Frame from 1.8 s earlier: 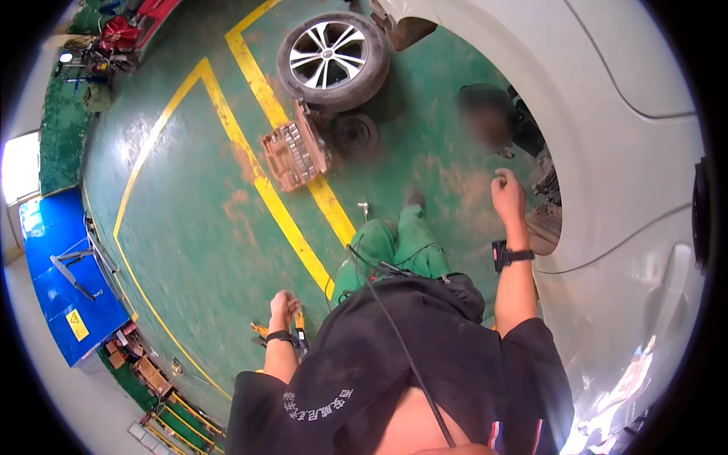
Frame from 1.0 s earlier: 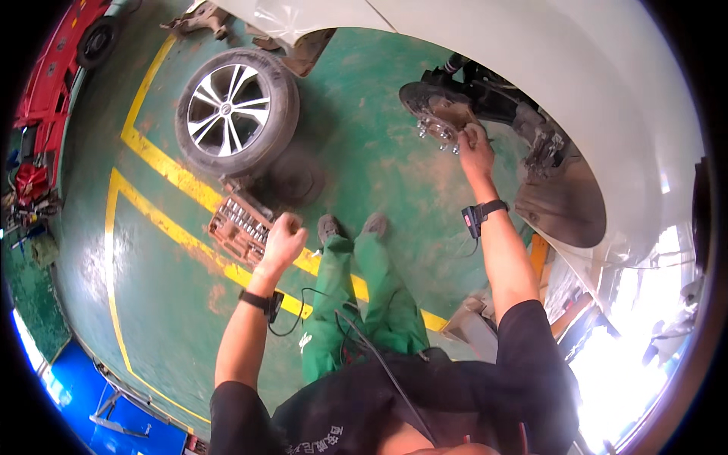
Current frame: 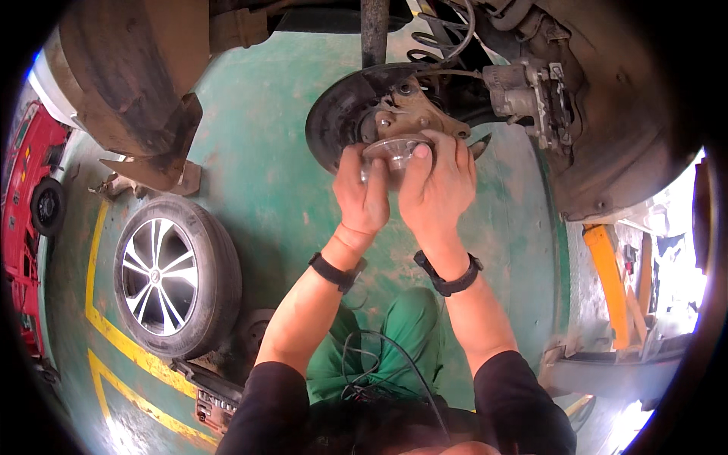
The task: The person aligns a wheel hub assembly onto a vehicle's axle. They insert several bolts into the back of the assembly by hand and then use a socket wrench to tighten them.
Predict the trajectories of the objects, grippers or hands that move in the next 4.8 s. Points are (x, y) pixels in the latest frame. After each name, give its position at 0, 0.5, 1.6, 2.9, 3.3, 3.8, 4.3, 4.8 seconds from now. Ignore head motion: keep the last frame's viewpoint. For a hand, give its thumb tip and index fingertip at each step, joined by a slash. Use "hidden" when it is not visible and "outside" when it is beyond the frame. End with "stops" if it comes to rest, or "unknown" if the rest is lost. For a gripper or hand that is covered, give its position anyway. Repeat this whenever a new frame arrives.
steel wheel hub with studs: (397, 154) (397, 153) (410, 163) (421, 172) (408, 174) (407, 163) stops
left hand: (379, 161)/(375, 152) (379, 159)/(374, 153) (378, 153)/(374, 138) (388, 132)/(381, 126) (378, 143)/(377, 134) (366, 186)/(361, 186) (376, 178)/(380, 178) (376, 179)/(377, 177)
right hand: (419, 145)/(428, 135) (417, 149)/(428, 140) (489, 138)/(488, 133) (480, 113)/(473, 120) (476, 111)/(473, 121) (475, 113)/(470, 116) (476, 114)/(468, 121) (470, 112)/(468, 113)

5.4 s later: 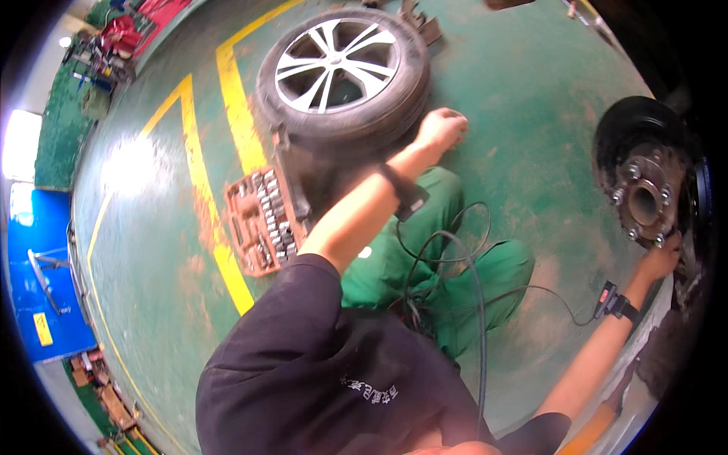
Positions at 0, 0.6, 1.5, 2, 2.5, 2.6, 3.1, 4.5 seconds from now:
chrome socket with extension bar: hidden (262, 250) (262, 250) (262, 250) (262, 250) (262, 250) hidden (585, 238)
left hand: (460, 123)/(460, 122) (367, 234)/(371, 236) (276, 260)/(271, 262) (280, 263)/(271, 260) (282, 261)/(272, 261) (283, 259)/(272, 260) (275, 249)/(271, 247) (638, 261)/(647, 251)

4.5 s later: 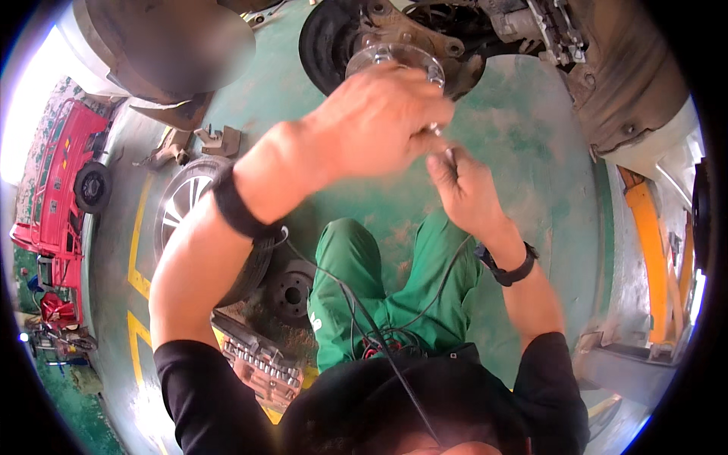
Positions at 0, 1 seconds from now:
steel wheel hub with studs: (395, 66) (412, 82)
chrome socket with extension bar: (444, 146) (411, 141)
left hand: (435, 133)/(432, 115) (435, 37)/(427, 30)
right hand: (433, 159)/(440, 160) (398, 155)/(410, 165)

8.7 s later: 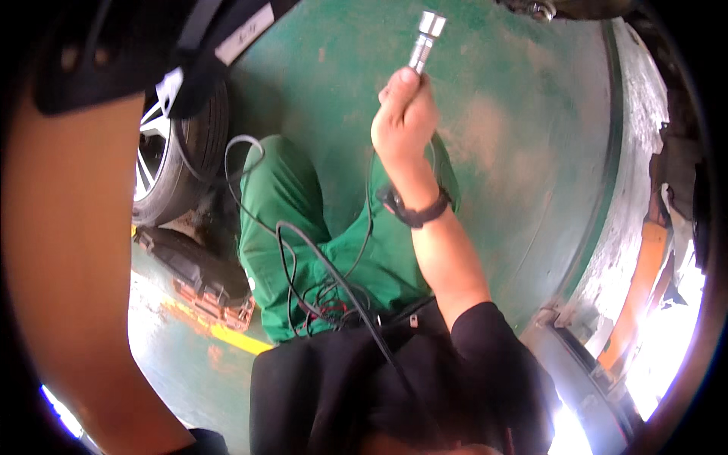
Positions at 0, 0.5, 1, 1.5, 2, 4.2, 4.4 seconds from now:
chrome socket with extension bar: (422, 48) (434, 46) (460, 97) (502, 181) (448, 238) hidden hidden
right hand: (408, 61)/(395, 78) (406, 62)/(400, 78) (440, 127)/(440, 145) (499, 182)/(488, 197) (436, 254)/(441, 257) (217, 209)/(228, 203) (276, 159)/(287, 150)

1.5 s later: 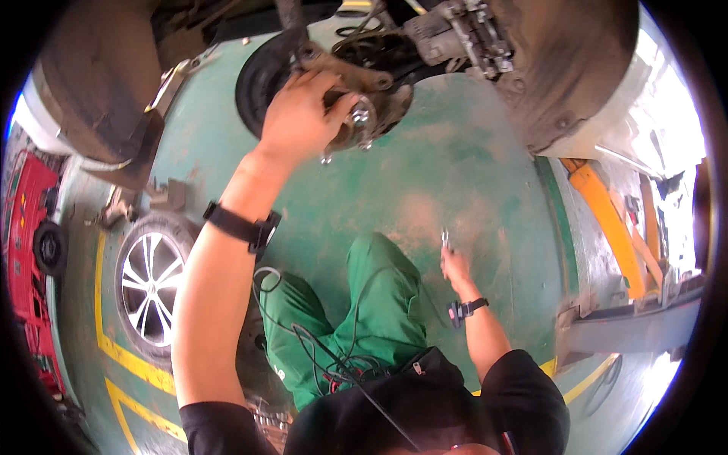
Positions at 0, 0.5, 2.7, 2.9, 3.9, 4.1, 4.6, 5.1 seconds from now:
steel wheel hub with studs: (341, 119) (337, 125) (335, 124) (334, 127) (334, 118) (327, 122) stops
chrome socket with extension bar: (446, 242) (443, 313) hidden hidden hidden hidden hidden hidden
left hand: (353, 99)/(337, 83) (337, 103)/(330, 94) (319, 88)/(317, 70) (327, 90)/(325, 70) (324, 102)/(314, 92) (312, 111)/(298, 92) (298, 126)/(281, 136) (302, 129)/(272, 126)
right hand: (444, 244)/(443, 259) (439, 330)/(445, 330) (248, 327)/(254, 325) (282, 275)/(287, 271) (376, 60)/(375, 50) (326, 55)/(331, 46) (354, 57)/(360, 46) (356, 65)/(364, 59)

